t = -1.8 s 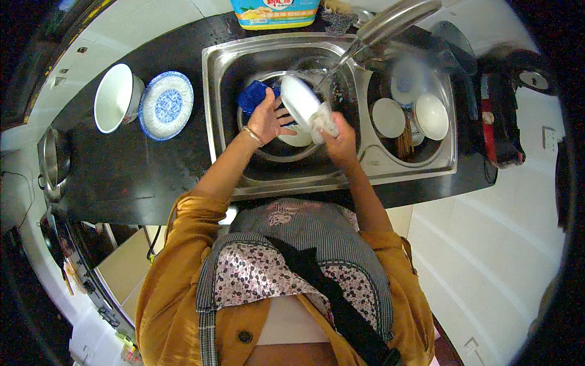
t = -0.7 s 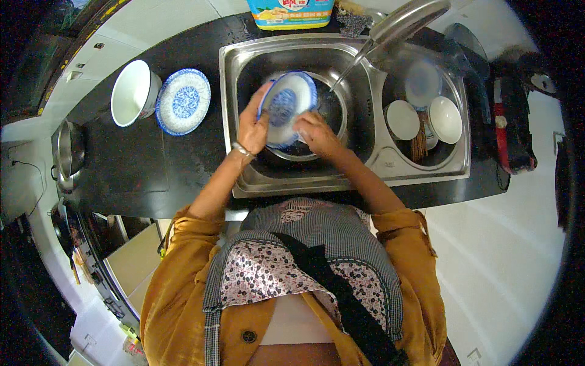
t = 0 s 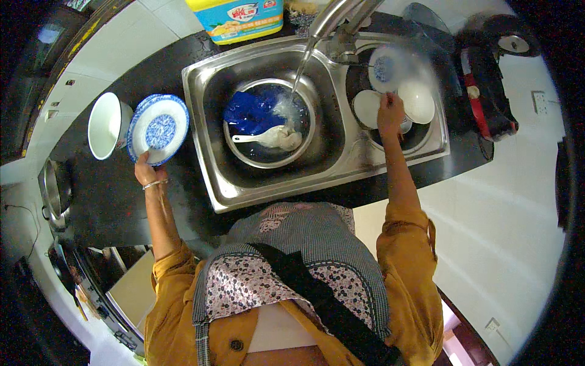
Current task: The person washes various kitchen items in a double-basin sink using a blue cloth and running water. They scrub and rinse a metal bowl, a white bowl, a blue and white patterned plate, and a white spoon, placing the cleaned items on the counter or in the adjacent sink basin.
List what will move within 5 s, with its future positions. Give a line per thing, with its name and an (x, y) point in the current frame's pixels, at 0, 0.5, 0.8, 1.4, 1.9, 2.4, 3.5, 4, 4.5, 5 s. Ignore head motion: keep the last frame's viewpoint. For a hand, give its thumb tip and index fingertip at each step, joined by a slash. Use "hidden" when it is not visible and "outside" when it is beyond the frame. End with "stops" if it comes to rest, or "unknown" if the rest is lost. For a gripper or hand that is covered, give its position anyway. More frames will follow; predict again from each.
blue and white patterned plate: (387, 69) (389, 69) (394, 66) (389, 104) (290, 118) (271, 124) (271, 114) (271, 113) (272, 116) (271, 118)
white dishcloth: (289, 140) (289, 140) (289, 140) (289, 140) (289, 140) (289, 140) (280, 120) (282, 110) (281, 106) (284, 115)
left hand: (146, 151)/(146, 145) (146, 146)/(145, 142) (136, 155)/(129, 153) (143, 148)/(129, 143) (264, 120)/(262, 105) (258, 134)/(256, 125) (242, 113)/(252, 112) (240, 111)/(256, 109) (241, 112)/(253, 111) (247, 112)/(256, 115)
right hand: (385, 95)/(390, 95) (368, 74)/(373, 72) (375, 63)/(380, 64) (396, 97)/(397, 105) (285, 155)/(288, 149) (274, 156)/(273, 154) (296, 124)/(293, 119) (290, 114)/(286, 108) (293, 108)/(288, 102) (292, 135)/(285, 128)

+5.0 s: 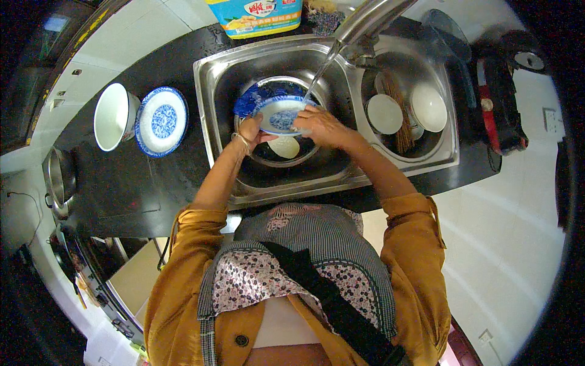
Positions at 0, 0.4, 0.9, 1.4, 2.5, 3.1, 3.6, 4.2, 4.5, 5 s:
blue and white patterned plate: (284, 117) (300, 111) (287, 119) (280, 105) (290, 130) (291, 111) (278, 95) (295, 102) (288, 116) (276, 110)
white dishcloth: (303, 120) (305, 95) (308, 84) (312, 92) hidden hidden hidden (319, 112) (296, 140) (298, 129)
left hand: (260, 109)/(268, 112) (290, 129)/(288, 122) (293, 127)/(296, 119) (275, 112)/(280, 103) (283, 127)/(288, 121) (268, 106)/(279, 103) (262, 104)/(271, 98) (261, 110)/(273, 109) (268, 113)/(277, 111) (257, 109)/(253, 89)
right hand: (305, 135)/(298, 127) (311, 112)/(307, 96) (294, 92)/(294, 85) (291, 107)/(295, 87) (278, 94)/(278, 88) (317, 82)/(311, 87) (279, 108)/(279, 92) (304, 119)/(306, 108) (296, 144)/(292, 133) (284, 141)/(273, 123)

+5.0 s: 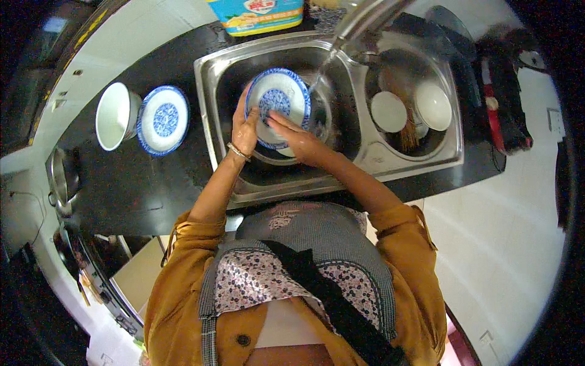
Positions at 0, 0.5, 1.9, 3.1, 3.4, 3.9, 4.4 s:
blue and white patterned plate: (278, 107) (161, 108) (161, 119) stops
white bowl with red flower print: (433, 106) (433, 106) (346, 107) (272, 107) (272, 106) (293, 107) (288, 104)
white bowl with red flower print: hidden hidden (314, 111) (291, 108) (291, 108) hidden hidden
white dishcloth: (299, 128) (301, 117) (301, 117) (304, 105) (278, 97) (281, 123) (289, 122)
left hand: (258, 106)/(254, 87) (149, 132)/(132, 121) (151, 141)/(132, 145) (261, 119)/(258, 90) (276, 105)/(278, 97) (263, 101)/(276, 94) (262, 95)/(275, 94)
right hand: (286, 139)/(274, 121) (377, 108)/(377, 101) (362, 127)/(358, 122) (311, 105)/(315, 95) (282, 106)/(285, 91) (290, 131)/(283, 118) (299, 134)/(291, 117)

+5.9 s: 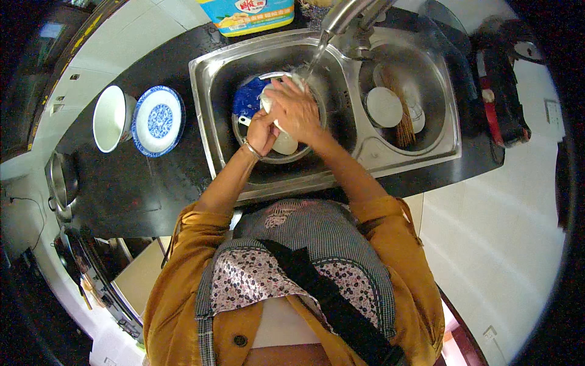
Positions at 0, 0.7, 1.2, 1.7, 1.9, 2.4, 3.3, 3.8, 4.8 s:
white bowl with red flower print: (279, 108) (279, 105) (292, 97) (297, 96) (300, 99) (235, 94) (143, 125) stops
white bowl with red flower print: hidden hidden hidden hidden hidden (280, 105) (282, 109) (289, 93) (280, 102)
white dishcloth: (294, 84) (301, 96) (309, 113) (315, 126) (317, 131) (297, 99) (289, 113) (284, 121) (287, 118)
left hand: (278, 111)/(284, 105) (273, 107)/(280, 101) (281, 117)/(288, 111) (306, 133)/(310, 119) (280, 114)/(267, 95) (222, 115)/(223, 84) (144, 144)/(131, 140) (277, 100)/(275, 89) (254, 89)/(275, 93)
right hand: (276, 101)/(274, 90) (289, 121)/(285, 106) (313, 76)/(295, 79) (311, 108)/(315, 99) (318, 107)/(312, 104) (292, 102)/(299, 85) (289, 121)/(287, 109) (286, 127)/(282, 116) (292, 132)/(284, 121)

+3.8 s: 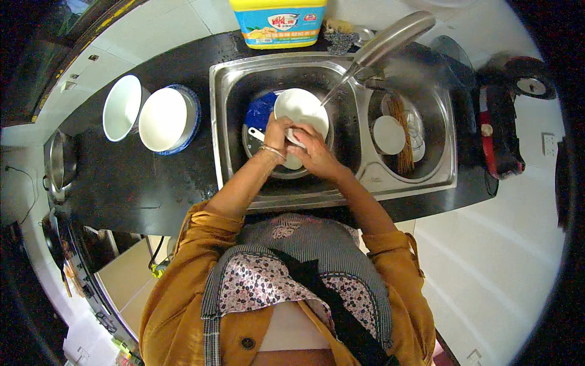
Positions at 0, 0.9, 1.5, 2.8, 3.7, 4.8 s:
white bowl with red flower print: (302, 112) (292, 119) (306, 131) (295, 123) (302, 118) (150, 115)
white dishcloth: (295, 137) (298, 135) (328, 107) (313, 117) hidden (313, 141)
left hand: (290, 117)/(289, 106) (270, 103)/(288, 110) (302, 144)/(304, 137) (284, 119)/(295, 116) (306, 151)/(308, 139) (143, 131)/(135, 123)
right hand: (296, 143)/(293, 133) (301, 149)/(295, 137) (322, 115)/(321, 106) (314, 117)/(316, 99) (313, 124)/(311, 120) (373, 129)/(388, 124)

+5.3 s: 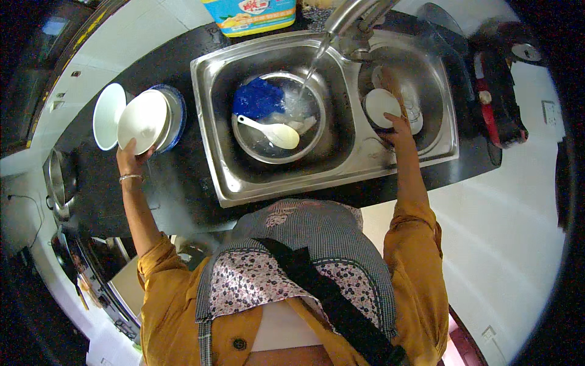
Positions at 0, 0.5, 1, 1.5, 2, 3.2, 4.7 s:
stack of small white bowls: (382, 108) (380, 110) (394, 113) (389, 119) (329, 123) (274, 122) (255, 118)
white dishcloth: (302, 124) (302, 124) (302, 124) (302, 124) hidden hidden (291, 104)
left hand: (133, 138)/(135, 134) (130, 133)/(128, 132) (129, 132)/(127, 129) (128, 135)/(122, 136) (272, 145)/(261, 111) (259, 130)/(254, 110) (280, 89)/(294, 87)
right hand: (387, 112)/(388, 110) (378, 129)/(381, 119) (391, 124)/(394, 113) (388, 126)/(389, 110) (332, 129)/(336, 117) (294, 117)/(298, 113) (293, 109)/(290, 99)

